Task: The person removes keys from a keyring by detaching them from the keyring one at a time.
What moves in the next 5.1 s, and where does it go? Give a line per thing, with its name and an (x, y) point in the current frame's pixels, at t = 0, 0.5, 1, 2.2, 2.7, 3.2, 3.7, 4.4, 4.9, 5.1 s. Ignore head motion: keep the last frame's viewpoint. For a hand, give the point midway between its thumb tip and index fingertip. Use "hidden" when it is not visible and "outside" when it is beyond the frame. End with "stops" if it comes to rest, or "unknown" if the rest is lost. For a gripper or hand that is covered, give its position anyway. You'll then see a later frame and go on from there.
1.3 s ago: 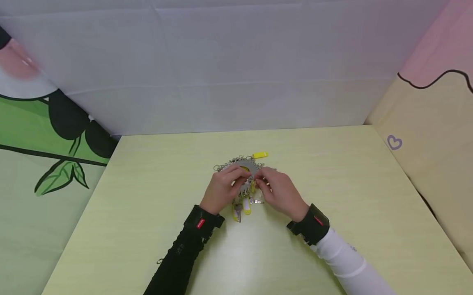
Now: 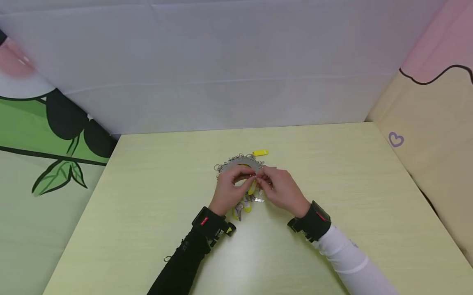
gray metal key ring disc with keys and yellow tags: (242, 175) (239, 180) (237, 183) (237, 182) (236, 182) (236, 182) (239, 182) stops
left hand: (248, 176) (245, 178) (243, 183) (245, 184) (245, 183) stops
right hand: (250, 181) (249, 184) (249, 186) (248, 185) (247, 184) (244, 183) (242, 184) stops

